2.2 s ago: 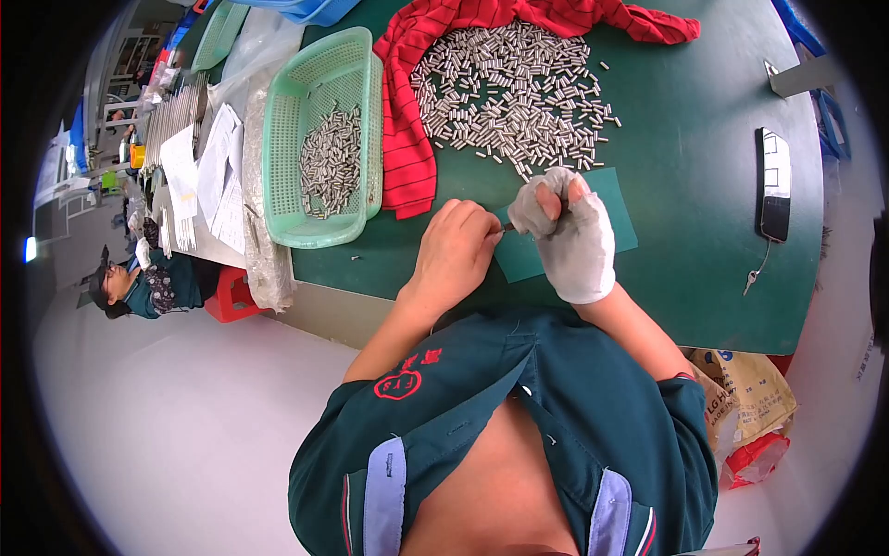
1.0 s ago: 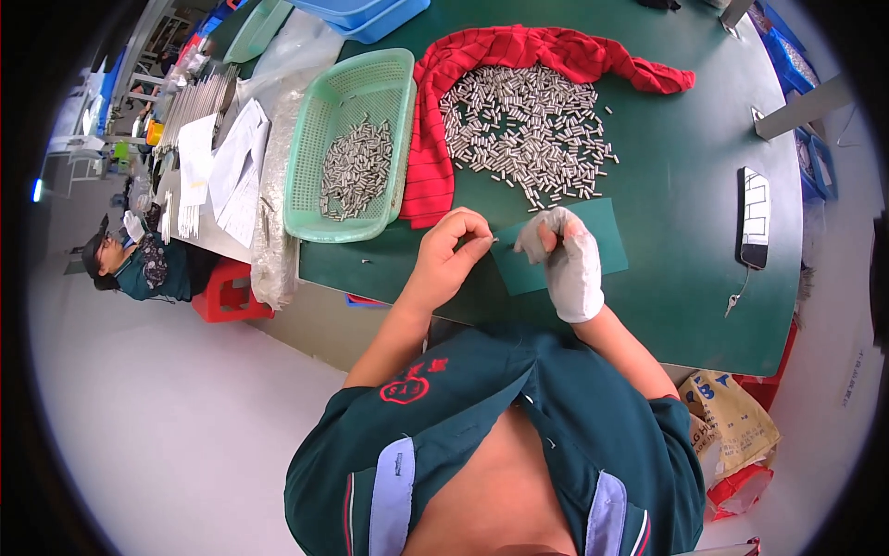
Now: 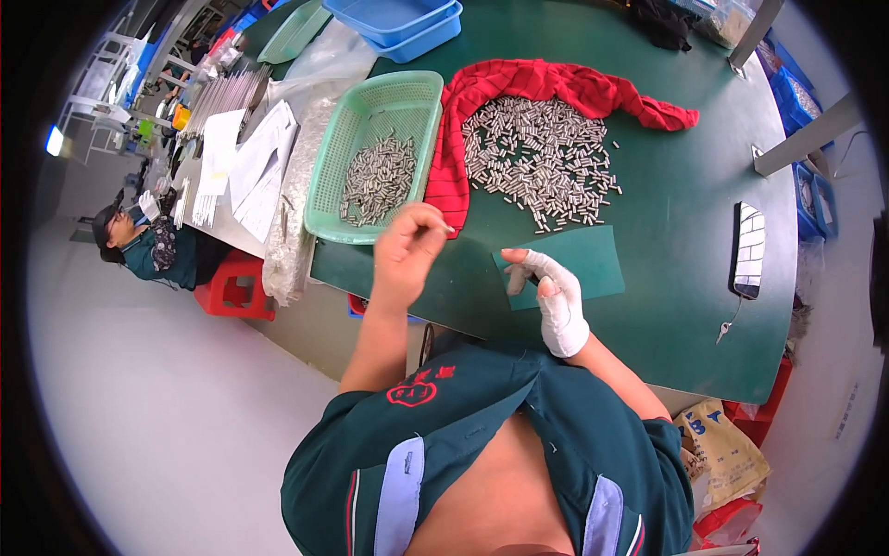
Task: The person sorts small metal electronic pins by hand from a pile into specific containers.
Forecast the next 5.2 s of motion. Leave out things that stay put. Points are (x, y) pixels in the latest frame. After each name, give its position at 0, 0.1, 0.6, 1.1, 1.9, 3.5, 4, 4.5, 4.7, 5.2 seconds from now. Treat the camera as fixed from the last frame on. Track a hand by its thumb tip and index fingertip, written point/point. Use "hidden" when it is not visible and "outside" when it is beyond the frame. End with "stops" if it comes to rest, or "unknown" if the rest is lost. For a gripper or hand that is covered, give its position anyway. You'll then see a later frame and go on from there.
thin dark metal hand tool: (535, 279) (540, 278) (544, 276) (545, 274) (554, 255) (561, 254) (556, 256) (555, 264) (557, 259) (539, 273)
small silver metal pin: hidden hidden (507, 205) (506, 225) (506, 253) (516, 269) (517, 272) (516, 271) (514, 264) (506, 263)
left hand: (435, 228)/(434, 227) (387, 199)/(386, 195) (503, 209)/(505, 201) (500, 219)/(500, 215) (497, 256)/(503, 248) (509, 274)/(508, 268) (507, 275)/(508, 270) (508, 271)/(509, 267) (506, 264)/(503, 261) (499, 263)/(497, 260)
right hand: (544, 281)/(508, 255) (554, 275)/(514, 252) (568, 272)/(516, 264) (566, 270)/(516, 265) (595, 227)/(562, 257) (595, 220)/(571, 253) (590, 223)/(563, 255) (587, 230)/(564, 264) (587, 227)/(564, 257) (511, 267)/(509, 265)

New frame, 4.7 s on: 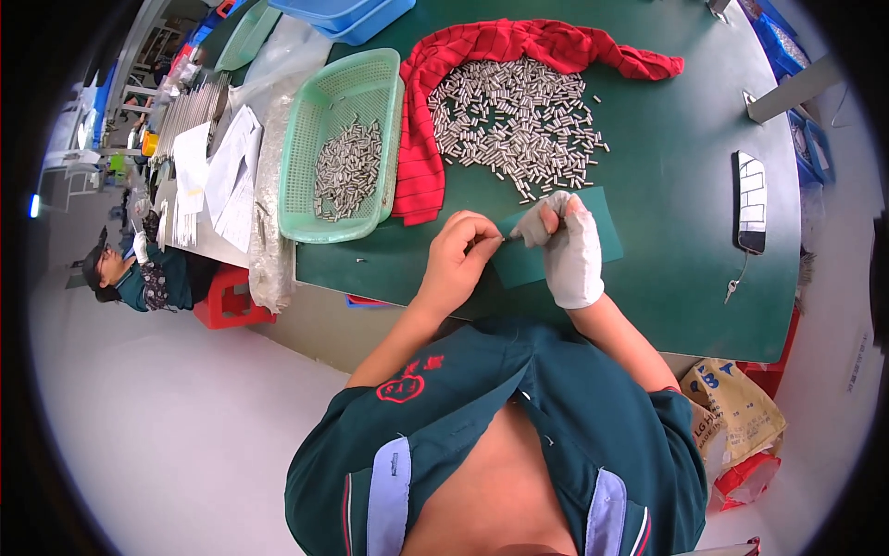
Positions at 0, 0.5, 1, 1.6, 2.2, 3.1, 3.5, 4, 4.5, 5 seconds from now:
thin dark metal hand tool: (546, 231) (529, 248) (531, 241) (536, 250) (539, 255) (556, 237) (557, 233) (552, 229) (549, 229) (543, 236)
small silver metal pin: (501, 239) (492, 241) (430, 206) hidden hidden hidden hidden hidden hidden hidden
small silver metal pin: hidden hidden hidden (498, 178) (495, 199) (512, 243) stops
left hand: (494, 240)/(490, 238) (484, 243)/(482, 239) (420, 205)/(415, 204) (493, 183)/(493, 176) (489, 199)/(486, 198) (503, 244)/(503, 234) (499, 249)/(497, 242) stops
right hand: (576, 193)/(554, 228) (498, 245)/(496, 242) (506, 241)/(504, 240) (533, 255)/(528, 273) (528, 253)/(524, 272) (584, 205)/(548, 224) (585, 195)/(556, 229) (583, 187)/(554, 227) (574, 191)/(549, 226) (559, 200)/(543, 236)

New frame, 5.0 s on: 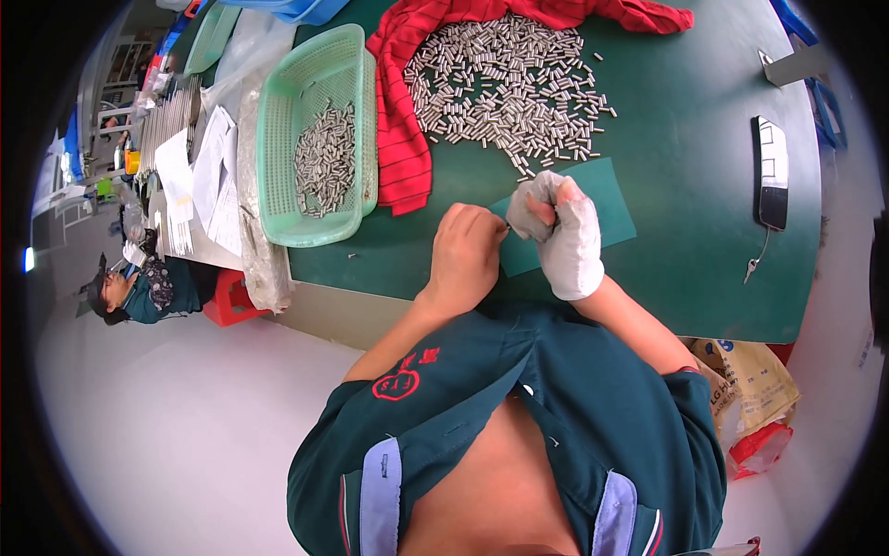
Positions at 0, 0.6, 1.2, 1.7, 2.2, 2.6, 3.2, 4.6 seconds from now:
thin dark metal hand tool: (543, 221) (530, 226) (525, 232) (537, 225) (541, 228) (539, 229) (537, 232) (563, 217)
small silver metal pin: (507, 229) (477, 222) (487, 235) hidden hidden hidden hidden hidden
small silver metal pin: hidden hidden hidden hidden hidden (482, 155) (482, 185) (499, 219)
left hand: (498, 233)/(497, 228) (472, 225)/(468, 223) (478, 236)/(474, 234) (326, 187)/(320, 185) (472, 148)/(479, 140) (476, 159)/(475, 154) (475, 187)/(471, 181) (491, 222)/(489, 217)
right hand: (559, 180)/(544, 220) (502, 218)/(501, 225) (496, 240)/(491, 240) (514, 227)/(510, 229) (528, 225)/(521, 232) (523, 228)/(519, 236) (522, 227)/(516, 236) (606, 173)/(552, 211)

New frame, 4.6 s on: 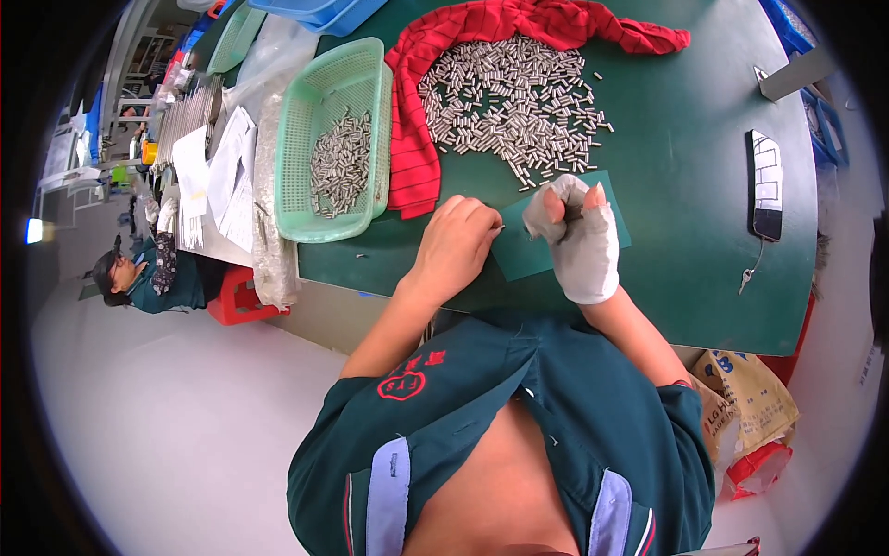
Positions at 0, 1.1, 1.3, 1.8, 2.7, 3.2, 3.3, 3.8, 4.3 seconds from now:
thin dark metal hand tool: (560, 221) (545, 212) (543, 214) (539, 220) (527, 232) (530, 229) (531, 227) (539, 234) (538, 234)
small silver metal pin: hidden hidden hidden hidden hidden hidden hidden (505, 155) (501, 177)
right hand: (600, 180)/(550, 217) (583, 163)/(552, 210) (574, 166)/(548, 213) (567, 177)/(547, 217) (493, 234)/(491, 232) (521, 225)/(518, 227) (527, 222)/(522, 225) (540, 230)/(528, 236) (538, 231)/(526, 239)

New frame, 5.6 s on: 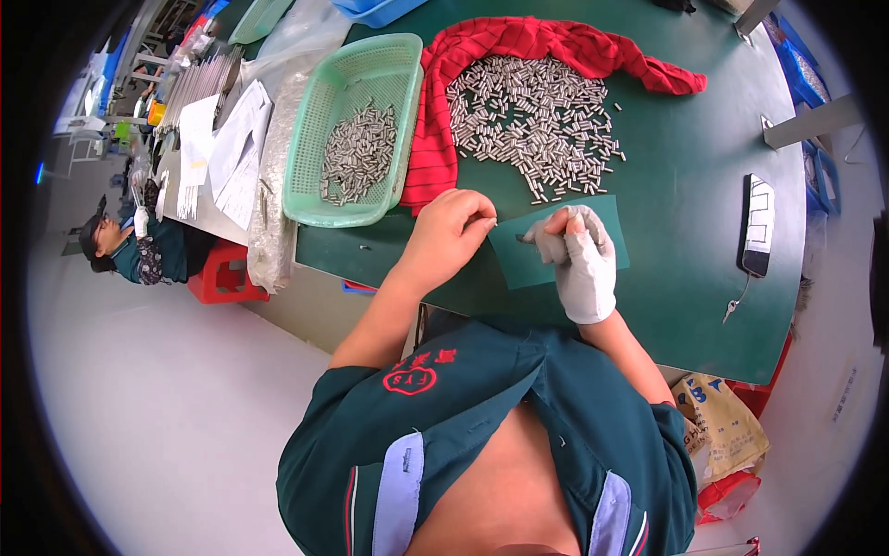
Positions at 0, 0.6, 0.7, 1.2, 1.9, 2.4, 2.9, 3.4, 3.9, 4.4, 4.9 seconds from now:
thin dark metal hand tool: (553, 236) (574, 230) (572, 229) (561, 223) (556, 226) (553, 231) (537, 241) (537, 236) (538, 253) stops
small silver metal pin: (495, 224) (509, 236) (510, 237) (510, 238) (510, 238) (513, 234) (495, 227) (502, 232) hidden hidden hidden
left hand: (493, 222)/(491, 214) (502, 242)/(505, 230) (503, 242)/(504, 232) unknown
right hand: (572, 213)/(551, 229) (636, 199)/(574, 211) (631, 194)/(574, 214) (598, 186)/(570, 220) (583, 184)/(560, 223) (579, 192)/(561, 234) (509, 236)/(506, 234) (509, 236)/(505, 235) (532, 257)/(528, 261) (533, 267)/(529, 272) (533, 265)/(529, 272)

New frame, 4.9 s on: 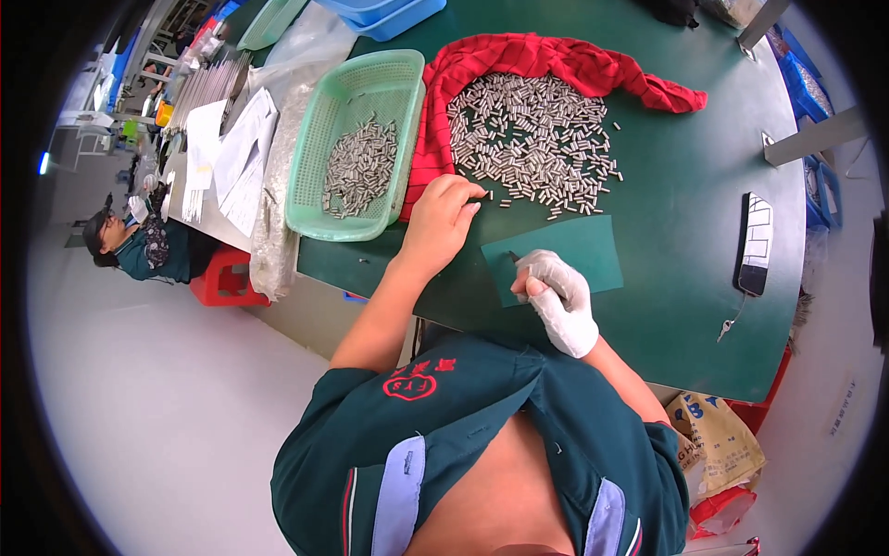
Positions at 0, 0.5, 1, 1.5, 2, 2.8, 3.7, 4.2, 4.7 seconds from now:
thin dark metal hand tool: (533, 274) (532, 273) (534, 275) (551, 258) (547, 247) (545, 244) (533, 254) (533, 252) (532, 259)
small silver metal pin: hidden (475, 192) (486, 224) (503, 257) (502, 255) (501, 255) (501, 261) (494, 247) (495, 251)
left hand: (474, 207)/(478, 194) (473, 193)/(471, 188) (480, 225)/(480, 219) (499, 261)/(497, 255) (492, 259)/(494, 253) (491, 259)/(491, 253) (494, 261)/(494, 256) (489, 250)/(486, 246) (489, 253)/(487, 249)
right hand: (526, 285)/(523, 291) (526, 285)/(522, 290) (526, 282)/(521, 289) (597, 222)/(550, 229) (591, 204)/(556, 240) (588, 197)/(554, 238) (555, 213)/(540, 252) (566, 228)/(543, 253) (499, 258)/(501, 254)

